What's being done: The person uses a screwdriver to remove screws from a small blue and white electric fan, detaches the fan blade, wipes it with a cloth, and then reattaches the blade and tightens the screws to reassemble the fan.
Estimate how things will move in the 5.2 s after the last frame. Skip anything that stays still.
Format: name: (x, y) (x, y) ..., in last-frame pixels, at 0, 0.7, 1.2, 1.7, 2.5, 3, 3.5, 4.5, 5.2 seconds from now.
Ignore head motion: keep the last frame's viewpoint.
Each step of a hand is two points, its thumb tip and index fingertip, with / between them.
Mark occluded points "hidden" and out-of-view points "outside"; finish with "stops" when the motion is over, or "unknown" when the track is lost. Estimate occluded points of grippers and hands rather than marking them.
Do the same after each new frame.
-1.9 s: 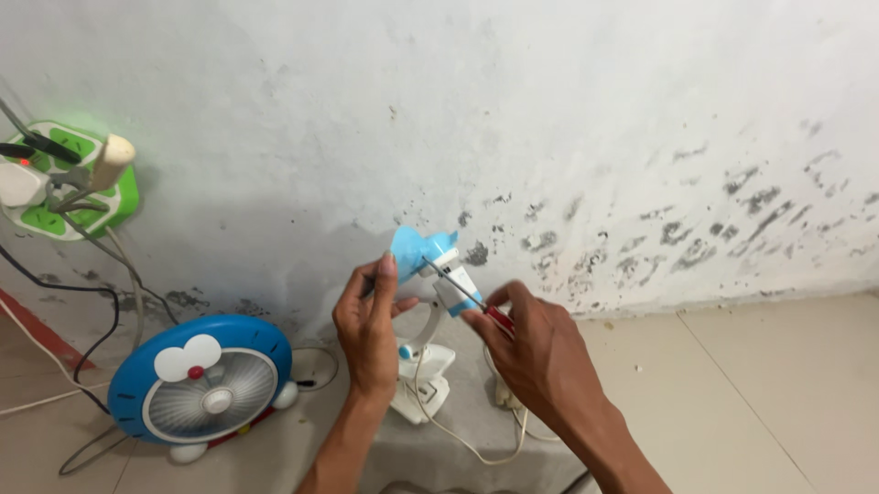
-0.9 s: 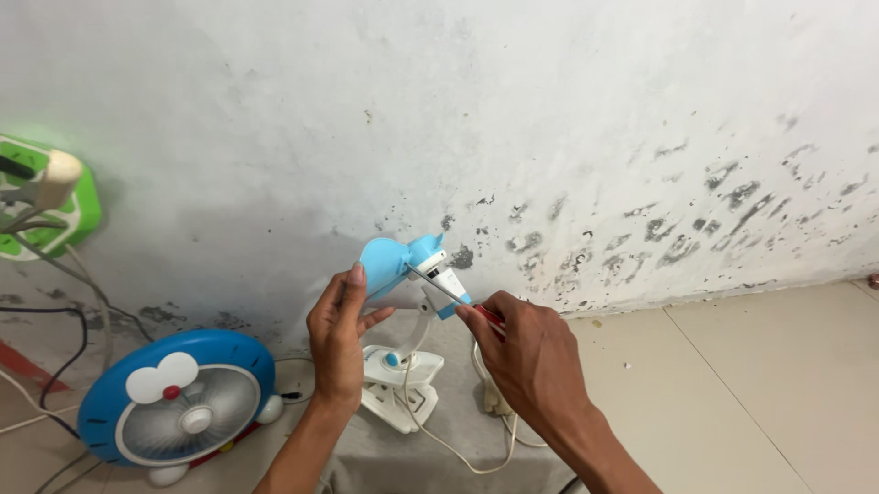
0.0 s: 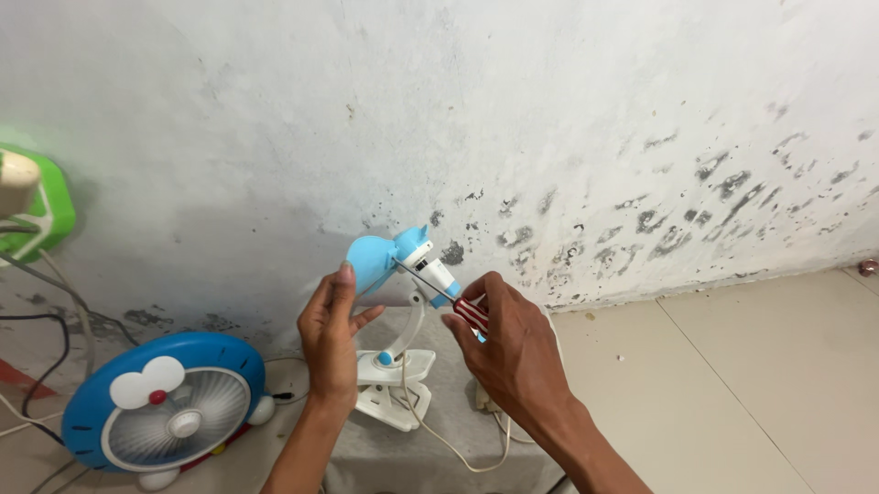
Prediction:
left hand: (339, 272)/(370, 280) (335, 277)/(364, 279) (336, 273)/(366, 277) (334, 276)/(365, 275) (329, 282)/(363, 276) (331, 284)/(363, 277) (330, 285)/(362, 278) (328, 287)/(360, 278) (323, 294)/(355, 283)
right hand: (443, 311)/(471, 296) (449, 311)/(469, 313) (447, 304)/(474, 302) (444, 304)/(472, 302) (445, 304)/(463, 313) (452, 302)/(468, 324) (446, 307)/(467, 324) (440, 303)/(465, 328) (426, 320)/(466, 307)

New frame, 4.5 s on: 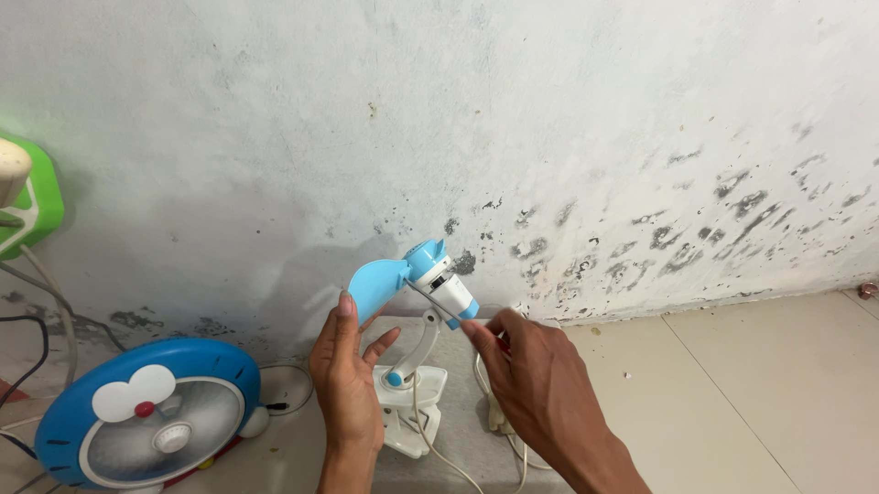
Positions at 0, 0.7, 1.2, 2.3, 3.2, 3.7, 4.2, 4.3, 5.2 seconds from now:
right hand: (465, 327)/(490, 354) (452, 347)/(494, 333) (453, 346)/(492, 336) (453, 344)/(486, 316) (471, 336)/(489, 342) (470, 344)/(495, 341) (464, 343)/(495, 348) (466, 337)/(490, 350) (460, 344)/(494, 329)

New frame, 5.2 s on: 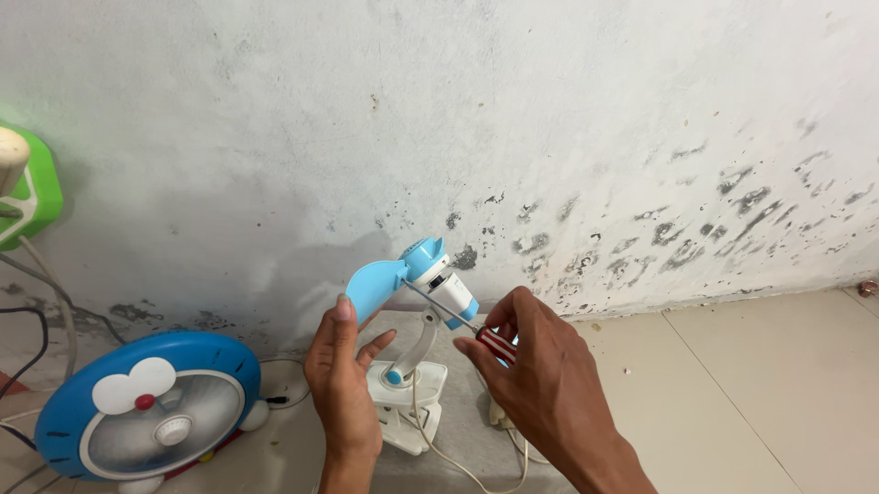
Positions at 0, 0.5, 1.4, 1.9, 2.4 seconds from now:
red-handled screwdriver: (472, 328) (473, 332) (469, 355) (468, 358) (454, 355)
small blue and white clip fan: (419, 316) (419, 317) (414, 340) stops
left hand: (338, 306)/(372, 298) (337, 305)/(371, 308) (359, 314)/(374, 292) (372, 320)/(373, 307) (373, 324)/(368, 308)
right hand: (461, 340)/(495, 324) (454, 349)/(495, 326) (460, 360)/(494, 348) (456, 376)/(486, 330) (453, 358)/(474, 350)

